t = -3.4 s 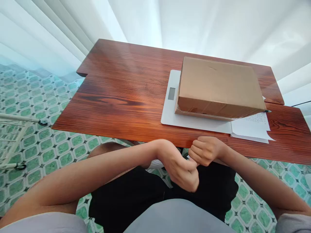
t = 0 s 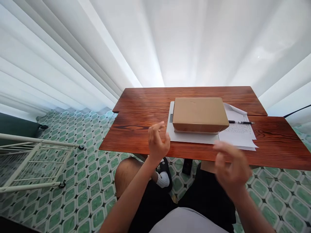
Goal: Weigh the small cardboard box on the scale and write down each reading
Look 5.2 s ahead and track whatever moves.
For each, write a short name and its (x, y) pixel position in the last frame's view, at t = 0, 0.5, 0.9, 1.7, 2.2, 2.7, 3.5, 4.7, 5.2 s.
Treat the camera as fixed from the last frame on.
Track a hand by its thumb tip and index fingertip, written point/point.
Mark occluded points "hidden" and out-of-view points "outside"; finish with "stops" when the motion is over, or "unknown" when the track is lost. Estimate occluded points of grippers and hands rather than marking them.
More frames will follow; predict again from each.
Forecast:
small brown cardboard box: (200, 114) (200, 114) (199, 113) (163, 107) (141, 114) (141, 118) stops
black pen: (239, 122) (239, 122) (239, 122) (239, 122) (239, 122) (239, 122) (239, 122) (239, 122) (245, 117)
left hand: (165, 132)/(164, 123) (178, 119)/(173, 113) (178, 119)/(174, 113) (137, 118)/(135, 111) (116, 126)/(115, 120) (119, 129)/(117, 123) (114, 130)/(103, 123) (250, 158)/(262, 155) (246, 159)/(256, 155)
right hand: (213, 156)/(212, 147) (223, 123)/(228, 114) (225, 122)/(223, 114) (184, 114)/(186, 103) (157, 116)/(160, 107) (157, 120)/(160, 112) (165, 119)/(163, 110) (241, 123)/(239, 117) (246, 120)/(248, 121)

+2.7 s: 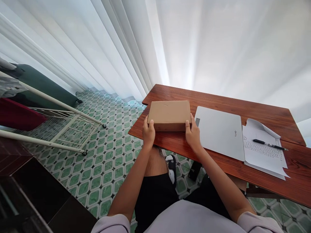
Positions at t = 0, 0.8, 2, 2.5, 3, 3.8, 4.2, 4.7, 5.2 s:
black pen: (269, 144) (269, 144) (269, 144) (279, 140) outside (310, 164) stops
left hand: (151, 120)/(149, 115) (150, 121)/(143, 112) (279, 185)/(294, 186) (273, 184)/(286, 184) (274, 184)/(283, 183) stops
right hand: (187, 121)/(189, 113) (197, 122)/(194, 113) (271, 145)/(270, 139) (280, 144)/(282, 145) (288, 152)/(285, 156) (279, 151)/(283, 159) stops

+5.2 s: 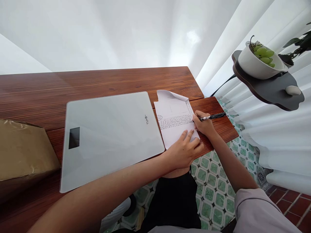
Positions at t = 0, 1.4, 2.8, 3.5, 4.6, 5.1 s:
small brown cardboard box: (18, 159) (18, 159) (18, 159) outside outside (81, 117)
black pen: (209, 118) (185, 111) (183, 113) stops
left hand: (197, 153)/(201, 145) (198, 154)/(202, 147) (186, 180)/(189, 169) unknown
right hand: (193, 116)/(197, 122) (193, 112)/(192, 108) (201, 112)/(195, 114) outside/(1, 120) outside (98, 144)/(124, 93)

